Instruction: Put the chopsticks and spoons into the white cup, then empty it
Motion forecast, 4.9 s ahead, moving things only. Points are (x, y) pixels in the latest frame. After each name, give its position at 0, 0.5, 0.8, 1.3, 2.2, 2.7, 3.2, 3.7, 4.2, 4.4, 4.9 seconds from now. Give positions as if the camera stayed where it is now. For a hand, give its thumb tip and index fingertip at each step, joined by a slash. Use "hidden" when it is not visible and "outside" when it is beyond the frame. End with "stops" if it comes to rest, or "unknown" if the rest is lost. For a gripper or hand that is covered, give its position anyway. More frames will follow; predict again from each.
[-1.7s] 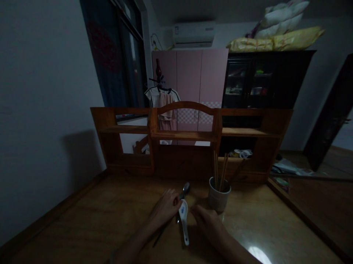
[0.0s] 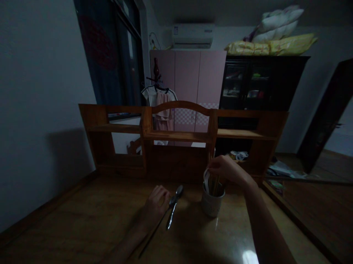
long thin metal spoon: (158, 224) (158, 224) (158, 224) (158, 224) (158, 224) (155, 231) (165, 211) (174, 202) (183, 180) (220, 159) (235, 173)
left hand: (169, 194)/(170, 199) (169, 194)/(170, 199) (169, 194)/(170, 199) (169, 194)/(170, 199) (174, 204)/(168, 204) (168, 209)/(166, 211) (168, 198)/(166, 202) (173, 194)/(175, 200) (167, 188)/(176, 200) (166, 186)/(174, 199) (171, 192)/(174, 202)
right hand: (211, 170)/(209, 171) (210, 175)/(208, 177) (212, 176)/(208, 174) (213, 182)/(208, 182) (212, 156)/(214, 163) (219, 151)/(213, 143) (208, 151)/(204, 154) (175, 180)/(174, 168) (190, 167)/(189, 165) (232, 146)/(228, 141) (241, 162)/(241, 161)

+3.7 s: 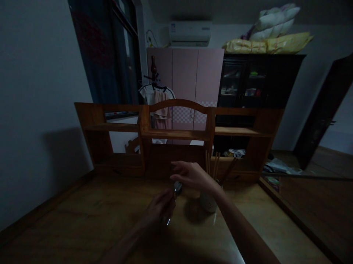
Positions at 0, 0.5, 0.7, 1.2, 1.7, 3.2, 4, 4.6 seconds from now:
long thin metal spoon: (173, 198) (180, 176) (216, 155) (231, 169) (219, 173) (205, 175) stops
bunch of wooden chopsticks: (213, 167) (213, 167) (213, 167) (213, 167) (213, 167) (213, 167) (217, 173) (215, 172)
left hand: (171, 191)/(173, 197) (165, 186)/(174, 197) (164, 184)/(173, 196) (170, 190)/(172, 199) (177, 202)/(174, 205) (172, 196)/(174, 200) stops
right hand: (174, 177)/(172, 166) (188, 164)/(187, 162) (228, 143)/(225, 138) (237, 158)/(237, 158) (217, 168)/(217, 170) (237, 157)/(247, 164) (224, 164)/(223, 162) (216, 148)/(217, 149)

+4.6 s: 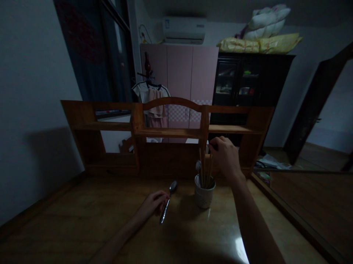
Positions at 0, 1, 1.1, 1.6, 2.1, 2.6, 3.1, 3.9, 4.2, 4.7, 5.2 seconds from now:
shiny metal spoon with patterned handle: (168, 201) (168, 201) (168, 201) (168, 201) (168, 201) (168, 201) (168, 201) (167, 199) (166, 202) (166, 197) (166, 192)
left hand: (168, 195)/(169, 199) (168, 195)/(169, 200) (168, 195)/(169, 199) (167, 195)/(169, 199) (168, 195)/(169, 199) (168, 195)/(169, 199) (168, 195)/(169, 199) (165, 203)/(163, 205) (165, 200)/(163, 203) (165, 199)/(164, 203) (165, 196)/(164, 202)
right hand: (209, 146)/(211, 146) (200, 163)/(205, 167) (203, 161)/(208, 165) (213, 154)/(217, 159) (205, 168)/(211, 171) (202, 183)/(207, 185) (200, 186)/(206, 185) (206, 163)/(212, 169) (206, 162)/(211, 168) (206, 160)/(210, 165) (188, 167)/(186, 161)

